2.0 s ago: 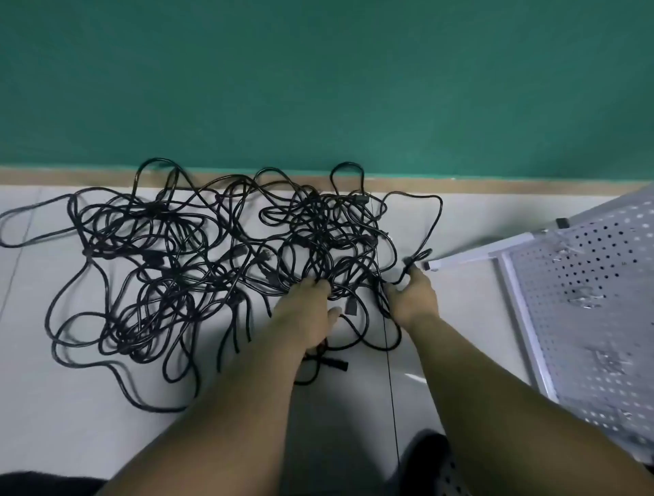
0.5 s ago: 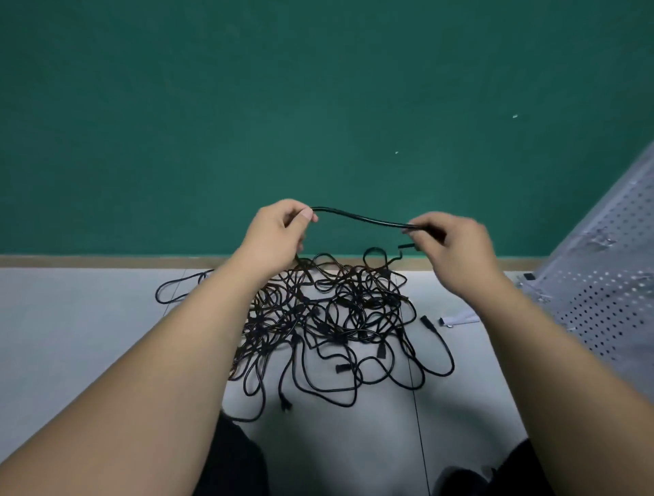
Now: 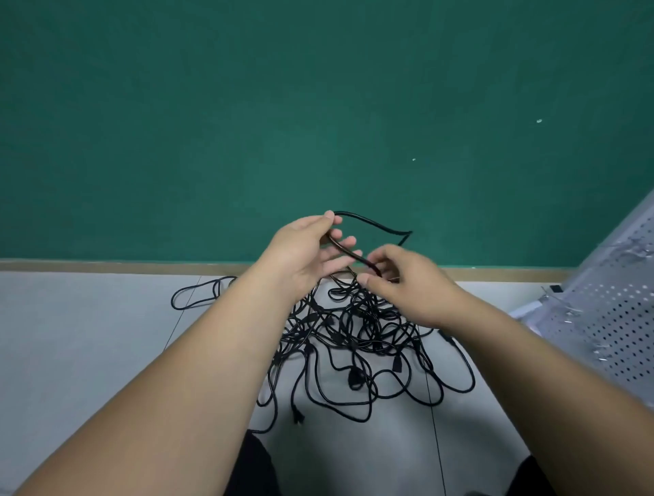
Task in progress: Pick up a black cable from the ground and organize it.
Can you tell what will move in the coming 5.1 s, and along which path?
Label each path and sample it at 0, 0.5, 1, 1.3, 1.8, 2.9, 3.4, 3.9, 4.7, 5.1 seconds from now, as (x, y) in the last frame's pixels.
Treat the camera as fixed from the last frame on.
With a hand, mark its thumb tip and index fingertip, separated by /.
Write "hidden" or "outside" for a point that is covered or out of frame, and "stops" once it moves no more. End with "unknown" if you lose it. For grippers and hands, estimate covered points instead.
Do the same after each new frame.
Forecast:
black power cable: (353, 253) (385, 221) (409, 249) (373, 244) (365, 224) (374, 243) (390, 231) (327, 197) (309, 188) (375, 218)
left hand: (333, 216)/(342, 224) (375, 250)/(364, 250) (367, 249)/(380, 271) (367, 231)/(367, 257) (342, 217)/(349, 234) (372, 225)/(382, 237) (393, 246)/(399, 257) (331, 195)/(346, 195) (313, 189)/(322, 197) (384, 229)/(386, 242)
right hand: (361, 279)/(370, 273) (399, 226)/(397, 233) (433, 224)/(455, 218) (369, 249)/(365, 255) (378, 238)/(376, 217) (386, 198)/(392, 200) (407, 195)/(407, 202) (362, 226)/(345, 246) (365, 248)/(361, 244) (377, 219)/(391, 200)

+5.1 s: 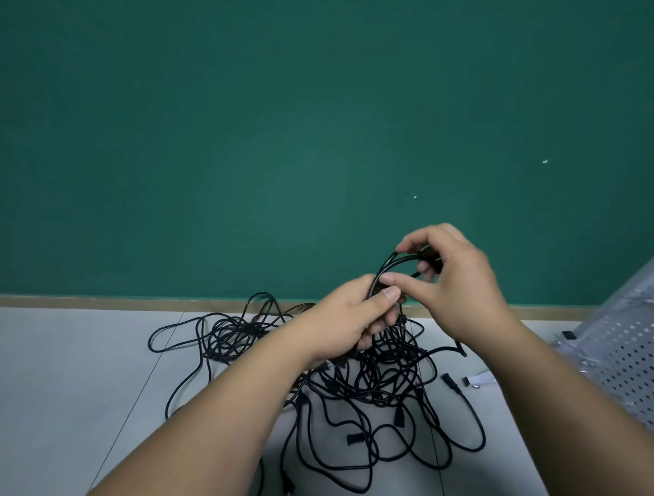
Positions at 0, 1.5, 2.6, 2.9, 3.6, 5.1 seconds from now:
black power cable: (383, 274) (363, 264) (389, 277) (366, 260) (386, 289) (356, 255)
left hand: (394, 288)/(396, 301) (370, 265)/(378, 279) (406, 294)/(394, 299) (375, 269)/(379, 283) (393, 300)/(400, 297) (370, 265)/(357, 267)
right hand: (386, 275)/(402, 255) (396, 266)/(381, 277) (400, 258)/(407, 256) (414, 256)/(414, 262) (398, 269)/(409, 278) (400, 286)/(393, 286)

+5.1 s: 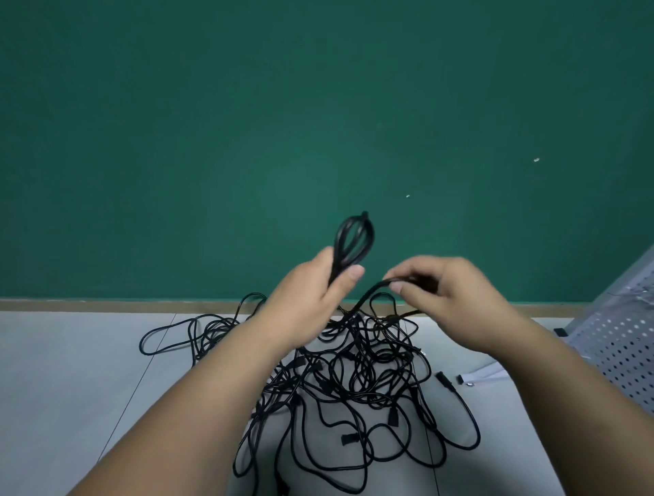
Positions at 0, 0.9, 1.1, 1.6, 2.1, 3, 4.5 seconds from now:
black power cable: (347, 256) (362, 263) (381, 277) (394, 290) (391, 290) (326, 242) (376, 276)
left hand: (361, 266)/(348, 268) (367, 279)/(378, 274) (392, 293)/(404, 286) (407, 302)/(414, 295) (402, 300)/(403, 314) (339, 247)/(340, 261) (383, 294)/(387, 297)
right hand: (392, 287)/(385, 287) (407, 241)/(400, 244) (416, 238)/(414, 244) (417, 235)/(397, 236) (405, 232)/(396, 240) (373, 281)/(349, 313) (420, 260)/(421, 252)

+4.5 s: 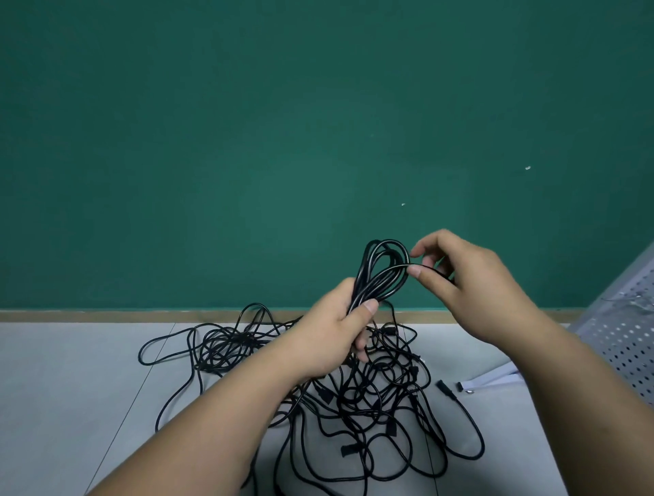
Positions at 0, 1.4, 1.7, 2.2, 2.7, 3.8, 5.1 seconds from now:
black power cable: (370, 284) (393, 333) (409, 323) (349, 297) (353, 301) (354, 275) (407, 296)
left hand: (377, 302)/(381, 305) (384, 352)/(378, 328) (417, 347)/(411, 325) (340, 309)/(340, 283) (336, 313)/(344, 299) (356, 285)/(351, 261) (398, 304)/(393, 306)
right hand: (412, 268)/(413, 260) (384, 304)/(384, 297) (413, 294)/(400, 293) (376, 327)/(368, 335) (358, 325)/(368, 333) (373, 305)/(379, 321) (403, 278)/(404, 273)

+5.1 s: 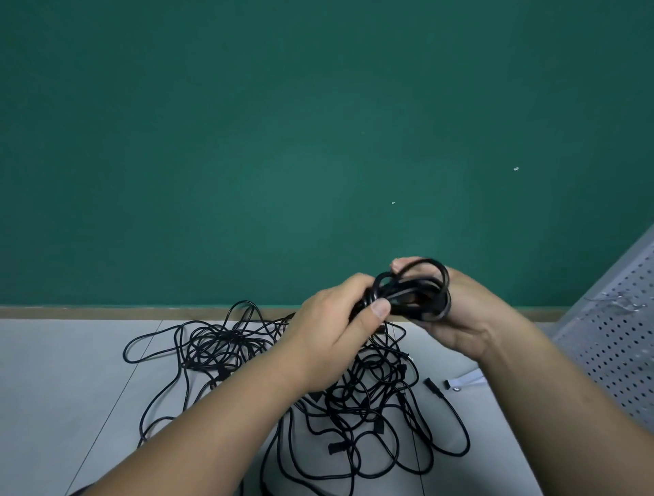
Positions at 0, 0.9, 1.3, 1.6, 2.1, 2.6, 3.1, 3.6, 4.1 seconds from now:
black power cable: (393, 295) (337, 257) (358, 262) (364, 257) (353, 258) (354, 259) (358, 266) (355, 274) (330, 270)
left hand: (384, 302)/(379, 305) (320, 254)/(331, 262) (340, 266)/(345, 262) (348, 264)/(350, 257) (353, 271)/(346, 252) (357, 271)/(354, 251) (360, 279)/(358, 259) (353, 273)/(356, 264) (346, 259)/(346, 266)
right hand: (390, 277)/(391, 272) (365, 277)/(357, 272) (369, 274)/(360, 274) (381, 270)/(377, 261) (396, 274)/(372, 248) (407, 236)/(381, 242) (382, 249)/(365, 263) (357, 293)/(372, 274) (347, 312)/(348, 282)

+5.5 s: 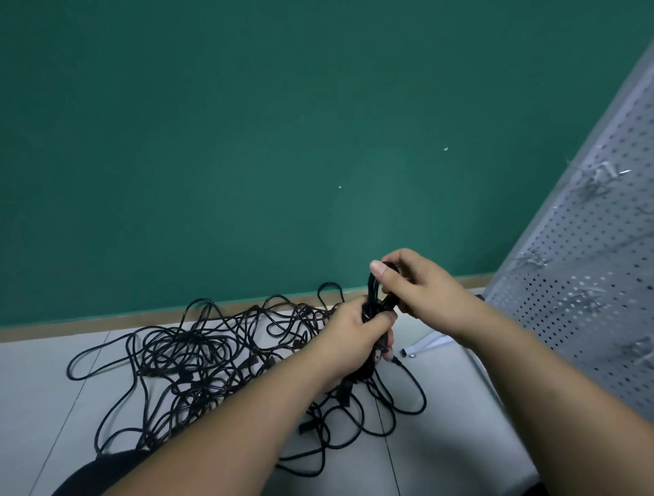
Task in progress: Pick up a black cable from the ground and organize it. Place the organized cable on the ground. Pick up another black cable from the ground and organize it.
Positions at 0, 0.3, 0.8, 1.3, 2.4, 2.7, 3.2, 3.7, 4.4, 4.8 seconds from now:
black power cable: (376, 305) (405, 322) (437, 346) (433, 378) (432, 352) (431, 360) stops
black power cable: (423, 408) (423, 408) (423, 408) (423, 408) (423, 408) (423, 408) (423, 408) (417, 405) (356, 346) (345, 254)
left hand: (390, 312)/(388, 318) (418, 331)/(411, 329) (445, 348)/(439, 349) (430, 370)/(439, 374) (389, 390)/(391, 378) (391, 397)/(393, 385) (351, 401)/(359, 374) (327, 418)/(334, 387) (347, 353)/(349, 353) (321, 264)/(327, 268)
right hand: (374, 266)/(378, 273) (412, 276)/(401, 288) (450, 306)/(441, 301) (415, 390)/(419, 373) (442, 369)/(441, 369) (445, 363)/(447, 370) (391, 386)/(402, 377) (404, 429)/(397, 416) (372, 342)/(358, 339) (364, 258)/(362, 256)

